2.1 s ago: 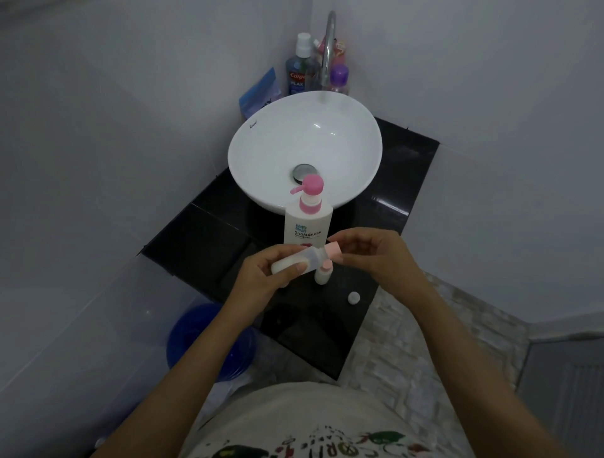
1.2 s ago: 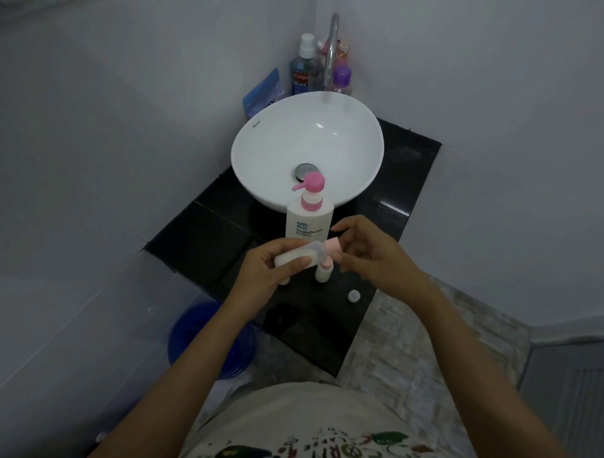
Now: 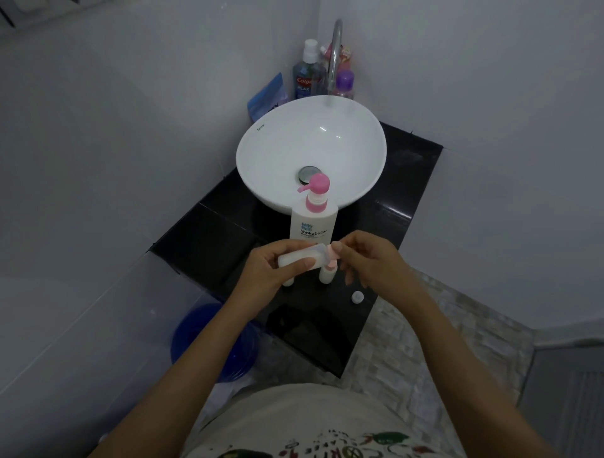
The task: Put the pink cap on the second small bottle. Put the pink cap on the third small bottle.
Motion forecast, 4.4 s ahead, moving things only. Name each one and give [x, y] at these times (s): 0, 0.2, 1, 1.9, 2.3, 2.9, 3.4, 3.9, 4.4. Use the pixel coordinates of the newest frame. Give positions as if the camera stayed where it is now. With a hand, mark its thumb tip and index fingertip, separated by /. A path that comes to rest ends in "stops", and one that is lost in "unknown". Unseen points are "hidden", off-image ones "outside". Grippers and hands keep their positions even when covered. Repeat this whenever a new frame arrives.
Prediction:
small travel bottle with pink cap: [304, 258] [303, 258] [313, 266] [306, 272] stops
pink screw cap: [332, 252] [333, 250] [319, 255] [308, 261] stops
small translucent white bottle: [288, 282] [288, 282] [288, 282] [286, 270] [282, 263] [280, 264] [302, 268] [304, 264] [303, 262]
white screw cap: [358, 297] [358, 297] [358, 297] [356, 297] [355, 297] [346, 264] [337, 259] stops
left hand: [308, 261]/[312, 243] [309, 262]/[311, 243] [289, 275]/[284, 256] [290, 286]/[282, 264] [287, 276]/[282, 260] [281, 270]/[280, 256] [299, 271]/[301, 259] [303, 265]/[304, 254] [301, 264]/[303, 252]
right hand: [333, 243]/[333, 250] [335, 250]/[331, 242] [319, 254]/[315, 241] [314, 259]/[321, 241] [350, 291]/[360, 282] [346, 264]/[346, 261] [342, 267]/[336, 248] [336, 260]/[336, 246] [335, 248]/[335, 259]

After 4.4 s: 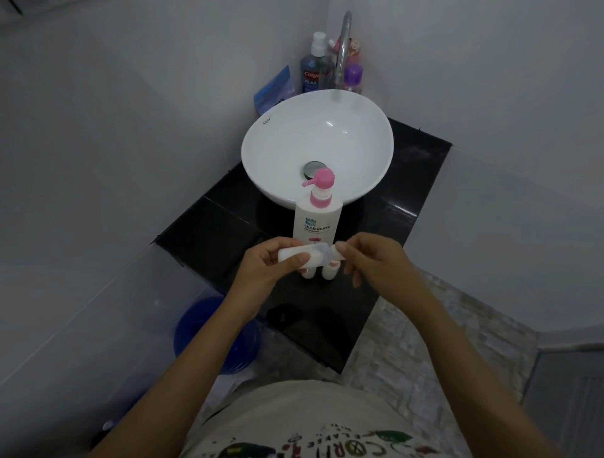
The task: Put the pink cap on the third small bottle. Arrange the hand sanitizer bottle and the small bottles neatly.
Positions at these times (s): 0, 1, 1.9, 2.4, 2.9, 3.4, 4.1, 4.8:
large white pump bottle with pink top: [317, 219] [317, 219] [317, 219] [317, 219] [317, 219] [317, 219] [316, 219] [275, 205]
small translucent white bottle: [305, 256] [303, 258] [303, 256] [300, 262] [304, 286] [290, 264] stops
white screw cap: [337, 252] [337, 253] [332, 251] [327, 254] [320, 267] [290, 256] stops
left hand: [304, 259]/[306, 247] [303, 260]/[304, 248] [305, 260]/[303, 248] [307, 268]/[301, 255] [312, 296]/[307, 276] [293, 274]/[290, 258] [299, 234]/[296, 212] [265, 219]/[260, 201]
right hand: [338, 244]/[338, 255] [334, 246]/[335, 247] [335, 244]/[330, 254] [329, 247]/[326, 252] [317, 269]/[318, 260] [339, 271]/[341, 268] [332, 235]/[336, 214] [292, 214]/[294, 199]

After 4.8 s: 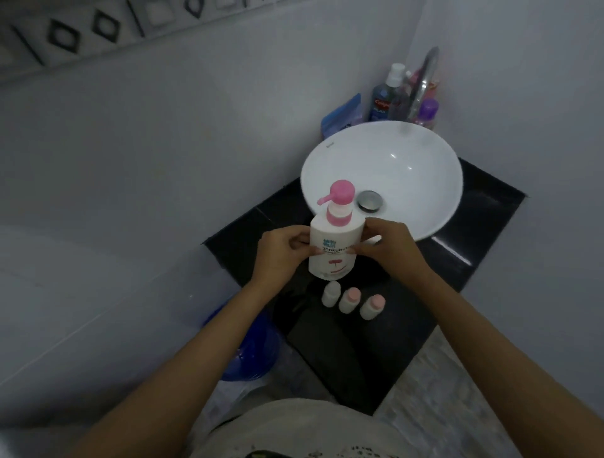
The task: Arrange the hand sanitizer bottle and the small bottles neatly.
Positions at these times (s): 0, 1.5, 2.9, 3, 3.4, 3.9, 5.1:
large white pump bottle with pink top: [335, 241] [231, 199] stops
small travel bottle with pink cap: [349, 301] [349, 301] [352, 304] [351, 302] [305, 261] [258, 236] [253, 235]
pink screw cap: [353, 295] [353, 295] [356, 297] [355, 295] [310, 250] [256, 225] [250, 225]
small translucent white bottle: [330, 295] [330, 295] [334, 296] [334, 295] [282, 260] [239, 244] [239, 243]
white screw cap: [333, 287] [333, 287] [337, 290] [337, 289] [280, 253] [236, 236] [235, 234]
left hand: [321, 251]/[319, 232] [225, 211]/[213, 202] [337, 305]/[339, 292] [338, 305]/[339, 292] [290, 267]/[283, 255] [247, 246]/[237, 242] [250, 267]/[233, 256]
right hand: [349, 252]/[353, 237] [248, 204]/[240, 189] [351, 303]/[361, 300] [350, 302]/[360, 299] [305, 265]/[310, 255] [256, 235]/[261, 231] [274, 246]/[277, 224]

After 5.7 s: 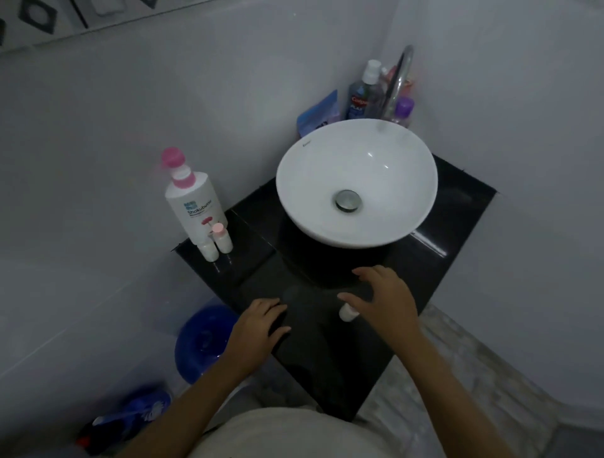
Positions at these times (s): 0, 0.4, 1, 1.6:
small travel bottle with pink cap: [348, 312] [348, 308] [266, 243] [234, 230]
left hand: [287, 331]/[284, 309] [277, 343]/[279, 325] [277, 347]/[280, 320] [278, 344]/[281, 318]
right hand: [339, 295]/[353, 271] [346, 312]/[353, 300] [265, 250]/[274, 247] [235, 234]/[242, 232]

